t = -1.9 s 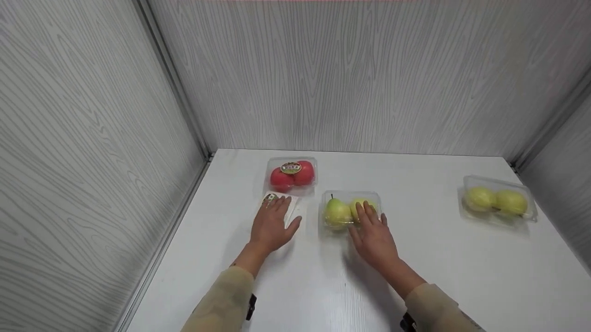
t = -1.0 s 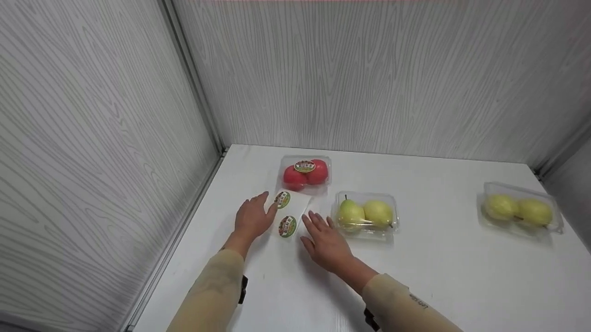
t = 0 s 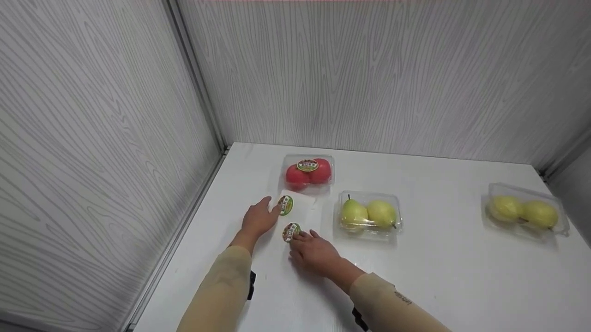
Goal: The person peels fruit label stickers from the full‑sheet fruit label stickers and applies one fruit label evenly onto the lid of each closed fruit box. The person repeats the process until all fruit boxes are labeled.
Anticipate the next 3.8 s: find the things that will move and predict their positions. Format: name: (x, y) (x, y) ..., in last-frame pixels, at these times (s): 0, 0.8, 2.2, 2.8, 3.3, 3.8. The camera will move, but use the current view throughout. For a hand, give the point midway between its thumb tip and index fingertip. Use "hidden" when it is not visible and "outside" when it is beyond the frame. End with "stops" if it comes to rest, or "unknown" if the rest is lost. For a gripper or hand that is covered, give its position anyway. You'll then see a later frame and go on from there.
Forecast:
white sticker backing sheet: (294, 218) (302, 228) (304, 230) (303, 230) (302, 231) (305, 218)
oval fruit label sticker: (285, 205) (292, 215) (293, 217) (294, 219) (293, 218) (295, 206)
left hand: (271, 197) (283, 197) (289, 200) (290, 203) (290, 201) (289, 187)
right hand: (287, 244) (301, 253) (303, 254) (302, 255) (303, 253) (317, 224)

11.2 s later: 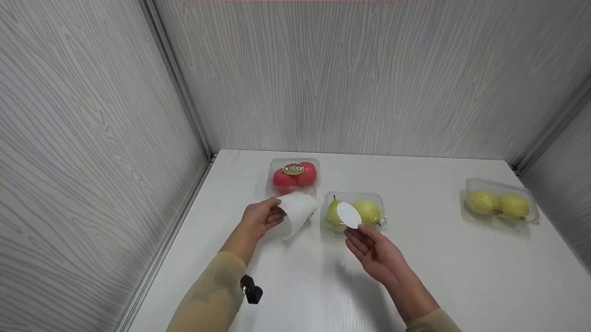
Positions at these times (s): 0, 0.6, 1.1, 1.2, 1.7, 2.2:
white sticker backing sheet: (296, 211) (278, 222) stops
left hand: (276, 199) (246, 206) (242, 209) (241, 209) (239, 205) (267, 177)

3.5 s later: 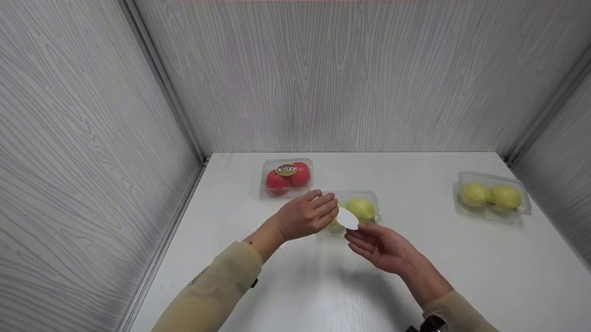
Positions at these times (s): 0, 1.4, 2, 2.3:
oval fruit label sticker: (347, 219) (348, 203) stops
right hand: (352, 221) (369, 205) (360, 203) (362, 202)

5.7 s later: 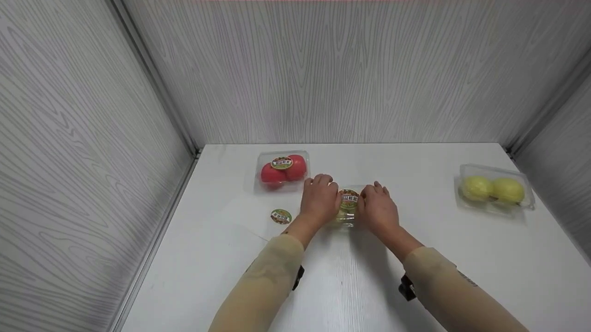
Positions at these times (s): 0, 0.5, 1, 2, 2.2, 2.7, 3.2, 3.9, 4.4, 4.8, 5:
right hand: (359, 194) (358, 194) (357, 195) (360, 190) (360, 182) (356, 179) (354, 182) stops

